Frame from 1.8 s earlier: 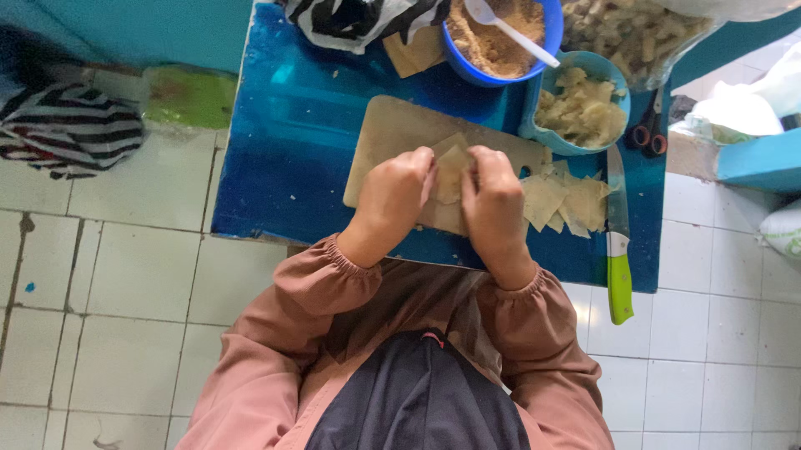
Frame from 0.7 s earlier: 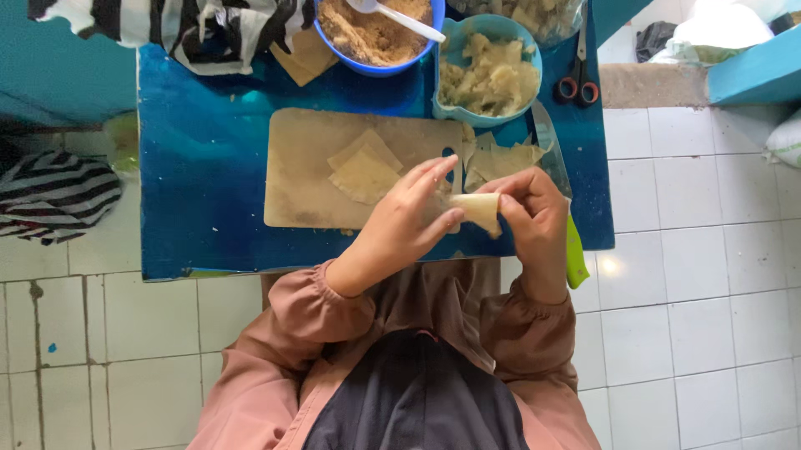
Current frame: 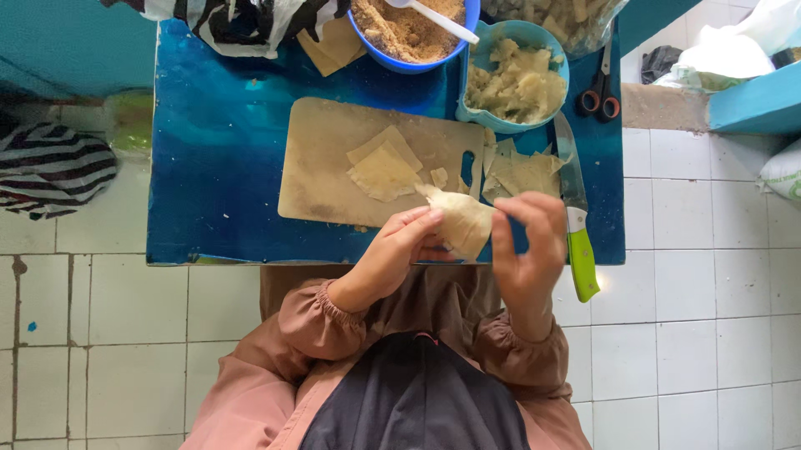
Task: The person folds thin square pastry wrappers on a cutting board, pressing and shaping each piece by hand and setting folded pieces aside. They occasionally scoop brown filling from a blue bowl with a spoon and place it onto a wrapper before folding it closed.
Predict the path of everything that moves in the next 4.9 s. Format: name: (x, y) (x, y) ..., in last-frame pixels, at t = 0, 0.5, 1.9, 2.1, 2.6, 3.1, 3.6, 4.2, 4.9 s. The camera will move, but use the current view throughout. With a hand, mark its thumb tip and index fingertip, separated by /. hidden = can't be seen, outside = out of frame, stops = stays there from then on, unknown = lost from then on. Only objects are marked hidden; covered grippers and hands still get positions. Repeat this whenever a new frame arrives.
small stack of square pastry wrappers: (384, 164) (384, 164) (392, 178) (356, 163) (339, 153) (318, 142) stops
thin pastry wrapper: (459, 221) (438, 213) (389, 158) (372, 145) (315, 159) (418, 165) (396, 207) (388, 166) (388, 166)
torn pastry wrapper piece: hidden hidden hidden hidden hidden hidden hidden (505, 184) (452, 212)
left hand: (434, 213)/(457, 214) (439, 226)/(438, 218) (387, 175)/(380, 154) (356, 170)/(350, 138) (315, 123)/(311, 105) (411, 192)/(393, 129) (385, 217)/(381, 203) (381, 189)/(370, 153) (436, 189)/(446, 202)
right hand: (497, 212)/(504, 203) (466, 225)/(465, 216) (408, 166)/(407, 150) (383, 158)/(382, 107) (339, 129)/(332, 108) (434, 185)/(433, 172) (402, 205)/(395, 193) (508, 198)/(519, 186) (468, 209)/(467, 208)

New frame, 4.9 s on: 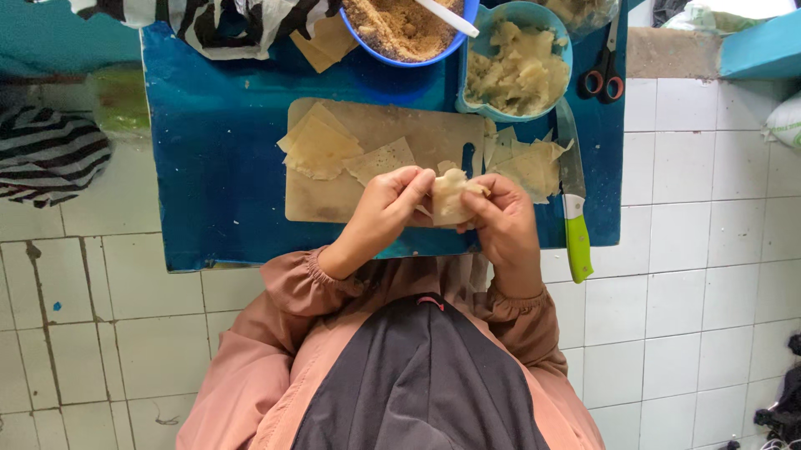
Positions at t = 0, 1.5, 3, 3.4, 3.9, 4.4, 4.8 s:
thin pastry wrapper: (380, 162) (380, 162) (380, 162) (398, 169) (429, 196) (410, 197) (408, 193)
torn pastry wrapper piece: (453, 198) (561, 191) hidden hidden hidden hidden hidden
left hand: (436, 176)/(446, 188) (494, 173)/(507, 150) (376, 163)/(373, 156) (372, 158)/(368, 154) (430, 183)/(424, 174) (405, 178)/(391, 178) (405, 178)/(393, 179)
right hand: (469, 194)/(467, 192) (572, 200)/(576, 185) (481, 124)/(499, 98) (470, 104)/(476, 98) (475, 101)/(485, 92) (455, 189)/(414, 162) (479, 194)/(428, 168)

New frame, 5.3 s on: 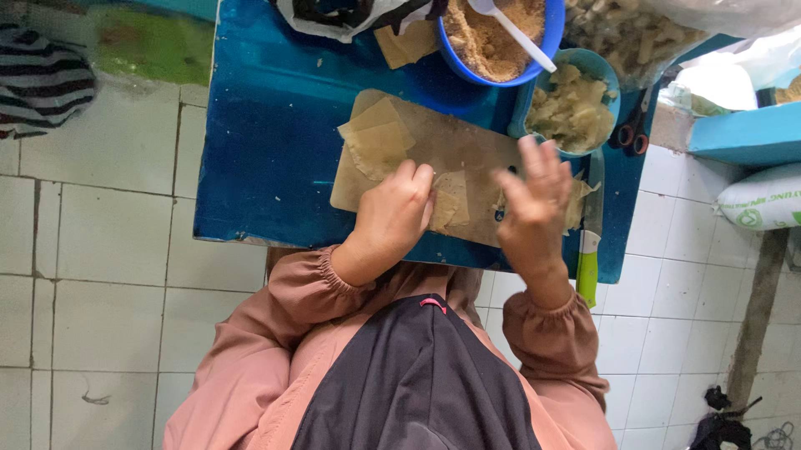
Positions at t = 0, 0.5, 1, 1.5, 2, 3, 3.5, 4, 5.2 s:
white plastic spoon: (513, 30) (513, 30) (513, 30) (513, 30) (513, 30) outside (539, 55) (481, 214) (497, 49)
left hand: (432, 193)/(424, 183) (428, 194)/(419, 172) (414, 186)/(415, 181) (418, 183)/(417, 175) (423, 179)/(414, 163) (434, 188)/(425, 184) (432, 193)/(422, 187) (425, 195)/(420, 186) (445, 202)/(431, 195)
right hand: (520, 196)/(497, 170) (502, 192)/(495, 163) (446, 205)/(460, 159) (460, 208)/(486, 162) (462, 195)/(488, 142) outside (595, 63)/(576, 57) (509, 233)/(500, 219) (460, 201)/(471, 203)

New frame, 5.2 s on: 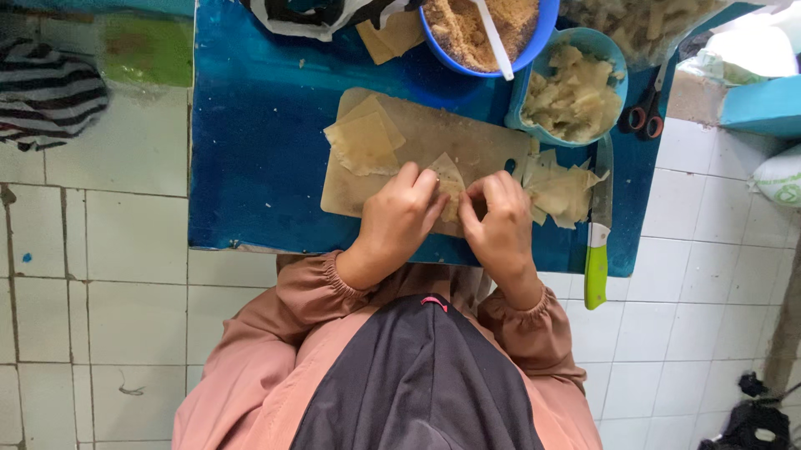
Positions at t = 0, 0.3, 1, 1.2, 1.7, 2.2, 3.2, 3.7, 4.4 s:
left hand: (446, 197)/(430, 191) (442, 195)/(430, 187) (430, 227)/(434, 190) (423, 210)/(432, 193) (430, 199)/(425, 197) (430, 196)/(428, 192) (425, 192)/(421, 189) (423, 185)/(423, 182) (417, 185)/(424, 176)
right hand: (461, 196)/(472, 197) (464, 194)/(476, 176) (456, 201)/(457, 194) (453, 197)/(459, 189) (450, 192)/(460, 189) (451, 196)/(452, 188) (452, 184)/(459, 181) (456, 194)/(452, 183) (457, 188)/(460, 178)

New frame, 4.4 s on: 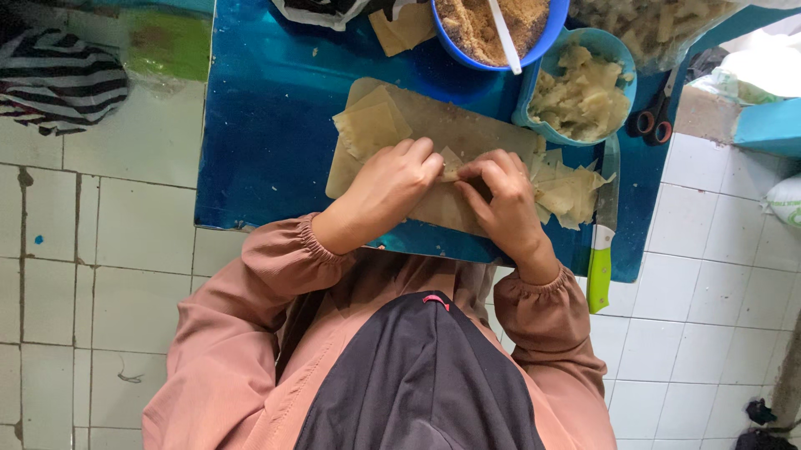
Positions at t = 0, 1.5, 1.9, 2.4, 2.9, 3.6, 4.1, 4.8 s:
thin pastry wrapper: (451, 167) (451, 159) (447, 151) hidden hidden hidden hidden hidden
thin pastry wrapper: hidden hidden hidden hidden (558, 193) (544, 199) (598, 179) (573, 199)
left hand: (422, 181)/(429, 171) (432, 183)/(440, 162) (422, 168)/(436, 119) (354, 142)/(342, 100) (358, 126)/(350, 108) (355, 124)/(357, 111) (490, 206)/(499, 196) (493, 197)/(500, 184)
right hand: (462, 185)/(465, 175) (457, 174)/(453, 160) (460, 175)/(455, 144) (698, 5)/outside (414, 168)/(409, 154) (532, 206)/(543, 190) (604, 185)/(609, 173) (576, 202)/(582, 201)

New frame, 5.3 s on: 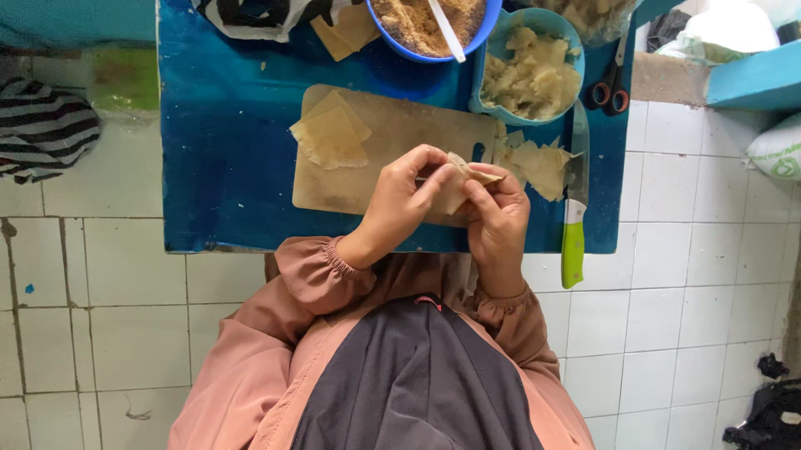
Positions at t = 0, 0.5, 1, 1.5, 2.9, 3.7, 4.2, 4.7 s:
thin pastry wrapper: (461, 179) (438, 163) (445, 185) (434, 194) (424, 235) (419, 229) (422, 233) (421, 236)
left hand: (449, 170)/(450, 164) (435, 166)/(433, 158) (429, 177)/(432, 166) (424, 194)/(428, 190) (418, 244)/(422, 195) (423, 240)/(417, 184) (424, 251)/(418, 174) (428, 258)/(420, 176)
right hand: (472, 183)/(476, 164) (471, 191)/(475, 159) (450, 197)/(459, 187) (463, 204)/(463, 205) (448, 231)/(445, 232) (434, 244)/(448, 233) (449, 238)/(451, 235) (445, 243)/(450, 241)

